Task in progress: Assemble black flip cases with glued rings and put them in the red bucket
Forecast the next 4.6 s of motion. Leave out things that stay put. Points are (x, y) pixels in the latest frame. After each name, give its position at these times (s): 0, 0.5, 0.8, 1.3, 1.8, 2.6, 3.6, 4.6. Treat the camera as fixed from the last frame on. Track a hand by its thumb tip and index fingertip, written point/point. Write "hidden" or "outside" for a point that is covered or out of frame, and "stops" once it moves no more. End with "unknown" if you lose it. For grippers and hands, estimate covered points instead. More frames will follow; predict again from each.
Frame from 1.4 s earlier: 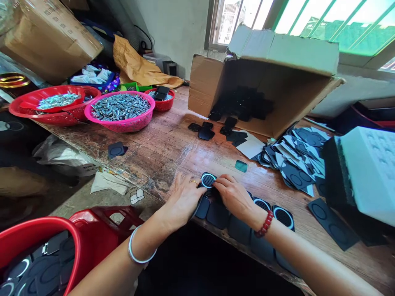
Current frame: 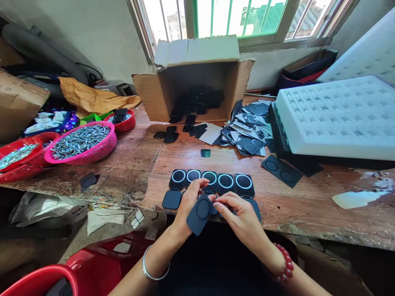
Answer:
white ring: (178, 176) (178, 176) (178, 176) (178, 176) (178, 176) (182, 192) hidden hidden
black flip case: (175, 189) (175, 189) (175, 189) (175, 189) (174, 190) (168, 208) (186, 218) (185, 219)
black cover sticker with circle: (200, 215) (191, 227) (182, 227) (153, 228) (188, 180) (193, 193) (200, 206) (199, 207)
left hand: (211, 196)/(208, 183) (198, 206)/(197, 190) (188, 204)/(187, 189) (168, 193)/(161, 184) (179, 195)/(170, 178) (171, 203)/(173, 203) (188, 211)/(196, 210) (190, 208)/(193, 211)
right hand: (215, 203)/(211, 207) (198, 216)/(203, 224) (189, 217)/(188, 218) (171, 236)/(165, 253) (194, 185)/(201, 189) (201, 190)/(210, 191) (208, 203)/(215, 204) (206, 204)/(214, 207)

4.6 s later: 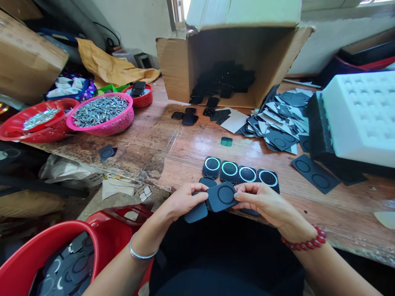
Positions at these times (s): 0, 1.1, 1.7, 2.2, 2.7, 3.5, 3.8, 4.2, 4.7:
black flip case: (206, 206) (206, 207) (217, 207) (88, 202) (56, 267) hidden hidden hidden hidden
black cover sticker with circle: (222, 197) (222, 196) (225, 194) (78, 192) hidden hidden hidden hidden hidden
black two-circle sticker sheet: (315, 173) (315, 173) (315, 173) (315, 173) (315, 173) (315, 173) (310, 168) (322, 171) (307, 167)
left hand: (211, 196)/(212, 199) (214, 198)/(220, 198) (221, 198)/(223, 204) (81, 199)/(92, 209) (50, 253)/(47, 265) (211, 168)/(211, 159) (210, 171)/(208, 156) (208, 176)/(205, 157) (207, 173)/(205, 157)
right hand: (233, 196)/(238, 199) (233, 194)/(246, 195) (233, 171)/(237, 189) unknown

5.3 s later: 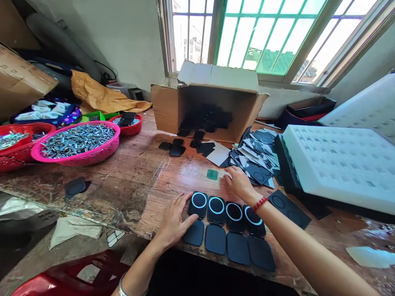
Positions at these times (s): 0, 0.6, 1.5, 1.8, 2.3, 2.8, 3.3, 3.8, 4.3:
black flip case: (196, 219) (196, 219) (196, 219) (196, 219) (196, 219) (185, 204) (193, 211) (199, 223) (202, 243)
black cover sticker with circle: hidden hidden (199, 202) (198, 198) (207, 187) (210, 203) (213, 219) (227, 216) (216, 225)
black cover sticker with circle: hidden hidden hidden (185, 221) (128, 197) stops
sticker backing sheet: hidden (217, 162) (197, 220) (187, 211) (136, 193) stops
left hand: (195, 215)/(193, 194) (194, 212)/(192, 194) (198, 207)/(196, 203) (181, 204)/(182, 199) (183, 212)/(185, 201) (186, 216)/(186, 203) (205, 217)/(194, 206) (202, 220)/(199, 216) (209, 236)/(210, 230)
right hand: (227, 175)/(223, 175) (224, 159)/(222, 163) (200, 203)/(198, 205) (203, 193)/(203, 200) (217, 192)/(216, 193) unknown

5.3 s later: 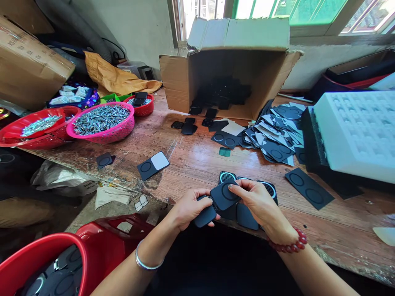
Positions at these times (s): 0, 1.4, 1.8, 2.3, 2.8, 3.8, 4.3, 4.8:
black flip case: (211, 209) (210, 208) (209, 210) (212, 206) (216, 208) (206, 222) hidden hidden
black cover sticker with circle: (225, 195) (221, 190) (223, 188) (223, 189) (225, 190) (218, 203) hidden hidden
left hand: (217, 203)/(220, 199) (217, 193)/(218, 192) (219, 193)/(219, 193) (220, 193)/(219, 192) (221, 195)/(220, 193) (206, 192)/(206, 206) unknown
right hand: (227, 186)/(231, 193) (237, 192)/(228, 184) (239, 184)/(242, 181) (239, 182)/(240, 187) (236, 182)/(240, 187) (227, 178)/(226, 195) (217, 184)/(220, 189) (227, 165)/(230, 169)

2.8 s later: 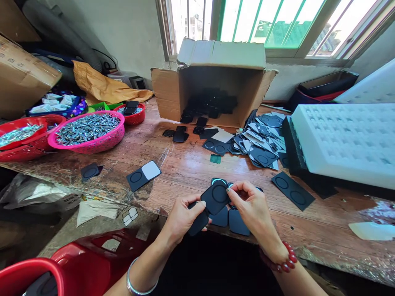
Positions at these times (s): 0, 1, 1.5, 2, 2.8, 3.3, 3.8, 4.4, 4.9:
black flip case: (204, 215) (202, 227) hidden hidden hidden hidden hidden hidden hidden
black flip case: (220, 215) (220, 215) (220, 215) (220, 215) (220, 215) (220, 215) (220, 215) (220, 215) (220, 199)
black cover sticker with circle: (216, 197) (210, 210) hidden hidden hidden hidden hidden hidden hidden
black cover sticker with circle: (136, 179) (136, 179) (136, 179) (136, 179) (137, 180) (193, 217) (179, 216) (228, 208) (246, 202)
sticker backing sheet: (144, 175) (144, 175) (144, 175) (144, 175) (144, 177) (191, 216) (182, 195) (134, 172) (136, 174)
left hand: (212, 202)/(211, 201) (197, 200)/(198, 215) unknown
right hand: (226, 188)/(230, 193) (218, 185)/(217, 202) (209, 191)/(211, 196) (218, 172)/(221, 175) (216, 213)/(216, 219) (196, 202)/(189, 200) (193, 226)/(179, 225) (234, 205)/(244, 189) (254, 198)/(259, 203)

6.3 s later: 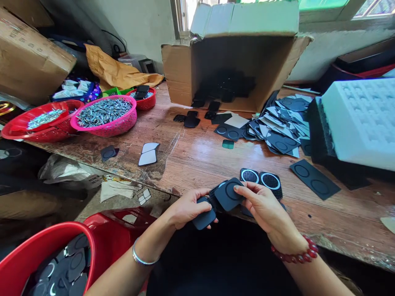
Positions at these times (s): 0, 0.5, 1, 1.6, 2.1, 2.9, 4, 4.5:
black flip case: (210, 206) (214, 207) (217, 208) (218, 209) (219, 209) (219, 211) (224, 218) hidden
black cover sticker with circle: (230, 194) (229, 196) (229, 197) (231, 196) (231, 196) (232, 195) (232, 204) hidden
left hand: (215, 211)/(224, 196) (218, 211)/(226, 198) (220, 212)/(227, 200) (222, 211)/(228, 200) (223, 211)/(228, 198) (224, 199)/(229, 191) (229, 208)/(232, 201) unknown
right hand: (232, 186)/(234, 190) (231, 187)/(232, 189) (232, 188)/(234, 191) (232, 188)/(235, 190) (232, 188)/(235, 190) (239, 192)/(240, 194) (234, 185)/(237, 196) (234, 187)/(227, 198)

